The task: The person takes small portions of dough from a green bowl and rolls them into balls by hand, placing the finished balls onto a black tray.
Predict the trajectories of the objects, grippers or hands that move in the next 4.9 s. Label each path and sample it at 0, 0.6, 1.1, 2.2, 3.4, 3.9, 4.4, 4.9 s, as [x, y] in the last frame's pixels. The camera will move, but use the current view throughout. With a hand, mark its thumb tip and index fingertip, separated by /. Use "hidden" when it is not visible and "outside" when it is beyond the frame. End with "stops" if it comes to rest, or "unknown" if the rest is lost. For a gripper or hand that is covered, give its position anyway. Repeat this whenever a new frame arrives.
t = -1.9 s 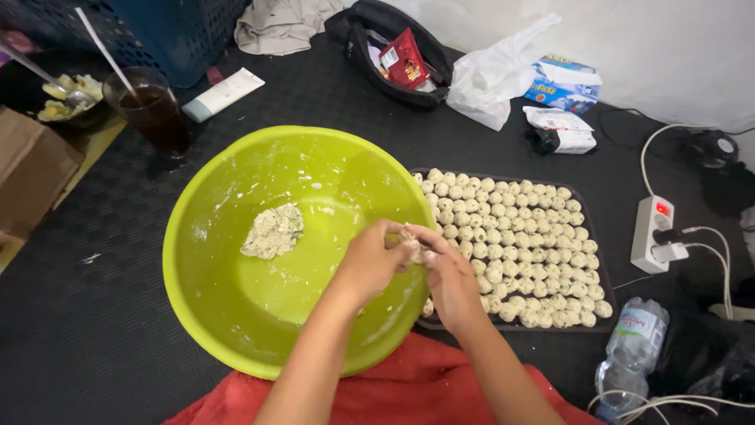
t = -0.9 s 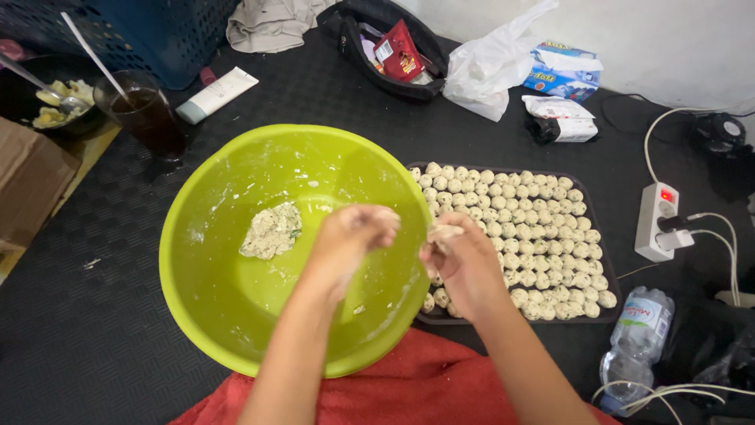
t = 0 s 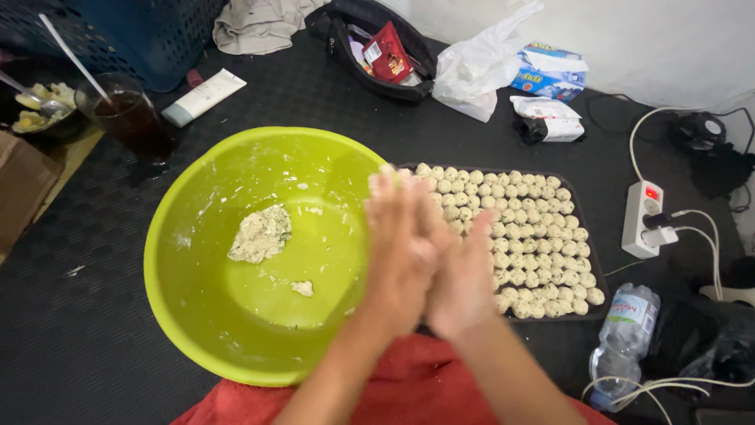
small dough ball: [418, 272] [410, 302] [437, 316] [461, 316] [444, 269] [493, 269] [507, 205] hidden
left hand: [431, 244]/[416, 180] [385, 252]/[371, 181] [426, 294]/[380, 196] [455, 310]/[409, 200] [449, 244]/[406, 190] [467, 248]/[425, 183] [363, 188]/[303, 151] [190, 190]/[142, 182]
right hand: [479, 211]/[411, 184] [443, 258]/[414, 218] [484, 270]/[438, 215] [541, 265]/[483, 190] [499, 239]/[453, 206] [506, 231]/[491, 253] [508, 200]/[511, 190] [489, 154]/[484, 143]

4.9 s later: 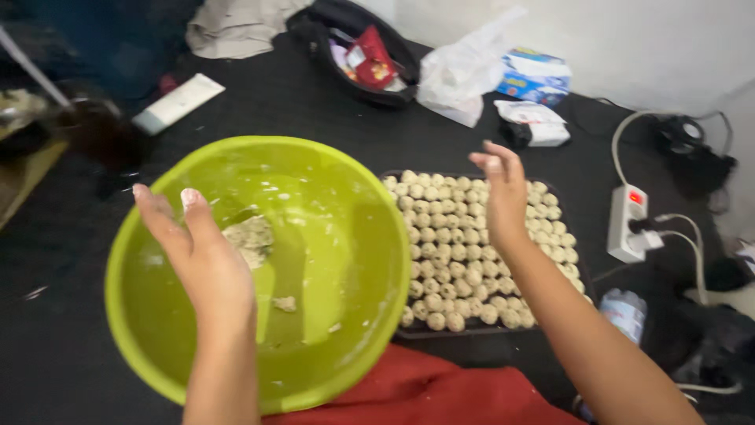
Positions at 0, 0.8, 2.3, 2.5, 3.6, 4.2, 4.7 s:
small dough ball: hidden hidden hidden hidden hidden outside [564, 337]
left hand: [191, 198]/[140, 188] [155, 227]/[120, 221] [581, 392]/[528, 277] outside outside [663, 420]/[594, 295] [586, 352]/[555, 286]
right hand: [492, 162]/[487, 150] [251, 268]/[249, 249] [541, 358]/[499, 290] outside/[654, 325] outside [680, 402]/[590, 322] [623, 287]/[571, 251]

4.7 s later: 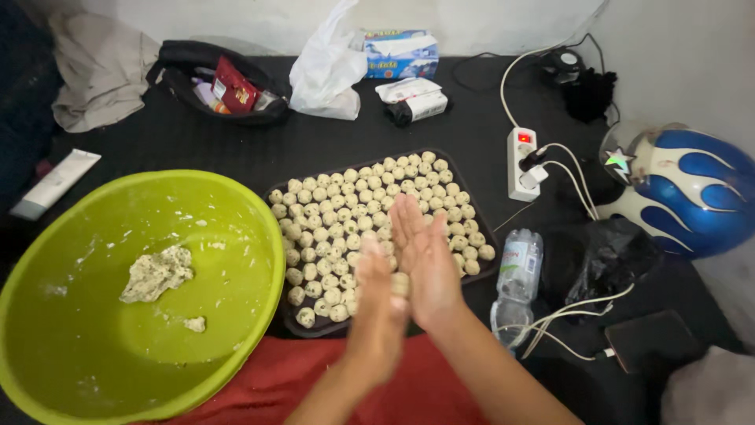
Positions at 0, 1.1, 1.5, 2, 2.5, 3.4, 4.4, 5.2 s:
small dough ball: [400, 284] [391, 288] [394, 287] [419, 235] hidden hidden hidden hidden
small dough ball: hidden hidden hidden hidden hidden hidden [227, 318] [189, 302]
left hand: [394, 292]/[376, 243] [399, 278]/[361, 231] [409, 282]/[367, 228] [340, 247]/[294, 202] outside outside [154, 262]/[154, 226] [114, 299]/[100, 233]
right hand: [442, 223]/[407, 206] [401, 257]/[359, 260] [402, 255]/[369, 262] [424, 234]/[426, 219] [255, 239]/[243, 239] [201, 277]/[197, 274] [240, 262]/[218, 249] [212, 266]/[200, 238]

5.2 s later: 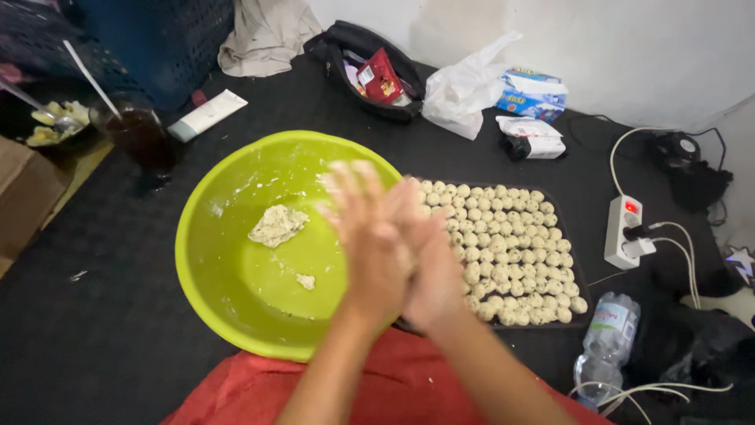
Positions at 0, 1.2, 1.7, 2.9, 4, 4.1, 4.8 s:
small dough ball: [405, 256] hidden hidden [460, 232] hidden hidden hidden
left hand: [390, 233]/[361, 171] [429, 228]/[409, 179] [444, 262]/[422, 190] [280, 183]/[274, 164] [195, 208]/[163, 202] [190, 205]/[159, 199] [288, 207]/[272, 192]
right hand: [427, 231]/[397, 202] [481, 204]/[427, 171] [439, 229]/[410, 203] [463, 238]/[457, 226] [260, 245]/[265, 240] [276, 242]/[276, 238] [363, 231]/[351, 230]

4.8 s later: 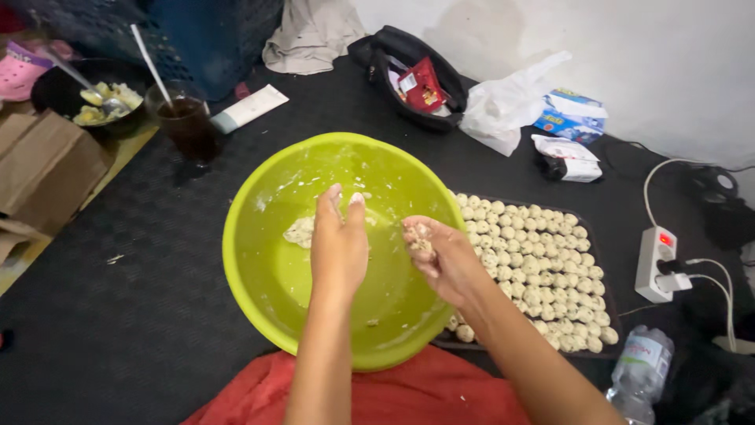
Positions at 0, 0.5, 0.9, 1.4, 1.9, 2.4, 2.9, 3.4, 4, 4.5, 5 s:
small dough ball: [420, 243] [440, 236] [451, 235] [471, 254] [442, 286] [441, 287] [440, 287] [439, 288] hidden hidden [513, 276]
left hand: [356, 199]/[336, 183] [409, 219]/[398, 204] [430, 233]/[432, 234] [402, 249]/[391, 239] [414, 200]/[415, 179] [507, 246]/[463, 179] [480, 284]/[460, 215] [419, 219]/[410, 178] [458, 226]/[440, 168] [466, 231]/[440, 166] [494, 223]/[445, 168]
right hand: [420, 230]/[407, 227] [439, 226]/[428, 221] [430, 236]/[434, 232] [471, 220]/[472, 246] [443, 267]/[434, 218] [525, 256]/[485, 205] [489, 246]/[465, 210] [475, 239]/[433, 215] [489, 192]/[454, 171] [456, 217]/[411, 217] [525, 243]/[512, 246]

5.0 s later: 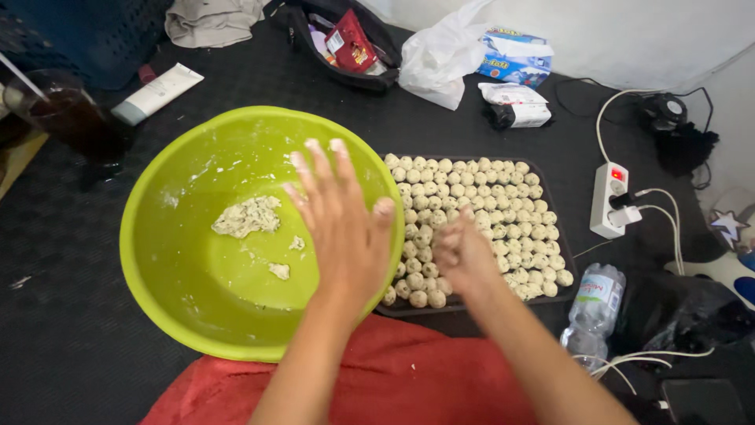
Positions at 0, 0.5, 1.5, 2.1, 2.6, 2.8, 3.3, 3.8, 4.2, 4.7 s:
small dough ball: [449, 244] [470, 204] hidden hidden hidden hidden hidden hidden hidden hidden
small dough ball: hidden hidden hidden [278, 210] [343, 228] [391, 229] [391, 250] [392, 273] [400, 274] hidden
left hand: [390, 202]/[336, 144] [307, 168]/[229, 137] [139, 204]/[105, 189] [139, 211]/[104, 191] [227, 196]/[182, 179] [314, 191]/[272, 169] [420, 280]/[376, 173] [375, 237]/[347, 175] [377, 255]/[344, 188] [427, 282]/[415, 194]
right hand: [459, 208]/[445, 213] [464, 212]/[470, 190] [263, 228]/[262, 214] [267, 195]/[272, 213] [351, 207]/[336, 218] [398, 186]/[396, 232] [456, 197]/[405, 155] [434, 241]/[392, 209] [439, 236]/[398, 202] [450, 212]/[419, 179]

